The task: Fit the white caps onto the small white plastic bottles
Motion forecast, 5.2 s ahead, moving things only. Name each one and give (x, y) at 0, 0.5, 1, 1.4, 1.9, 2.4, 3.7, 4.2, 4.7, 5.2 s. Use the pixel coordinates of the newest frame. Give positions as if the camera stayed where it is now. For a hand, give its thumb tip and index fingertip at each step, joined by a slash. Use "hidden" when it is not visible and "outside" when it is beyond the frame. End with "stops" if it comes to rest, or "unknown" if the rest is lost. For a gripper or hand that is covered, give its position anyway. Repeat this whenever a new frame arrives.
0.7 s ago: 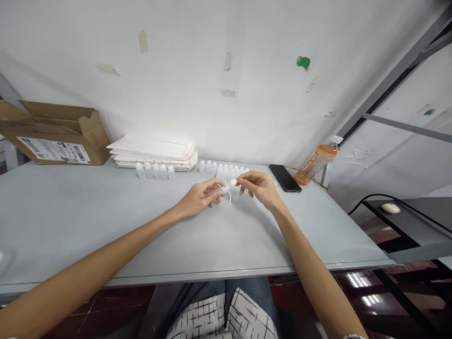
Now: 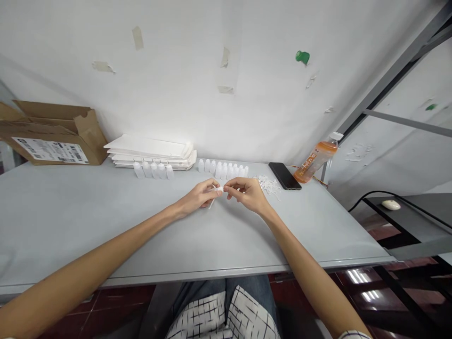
left hand: (223, 191)/(219, 192) (223, 195)/(221, 192) (222, 195)/(222, 196) (222, 196)/(222, 197) (220, 196)/(222, 198) (222, 192)/(225, 191) (216, 188)/(222, 188) (219, 190)/(225, 190) (215, 186)/(218, 185) (217, 186)/(217, 188)
right hand: (224, 188)/(224, 191) (226, 187)/(226, 191) (227, 188)/(227, 193) (227, 188)/(228, 196) (223, 188)/(228, 199) (226, 185)/(225, 191) (220, 180)/(228, 191) (222, 182)/(225, 190) (217, 173)/(224, 188) (218, 179)/(220, 187)

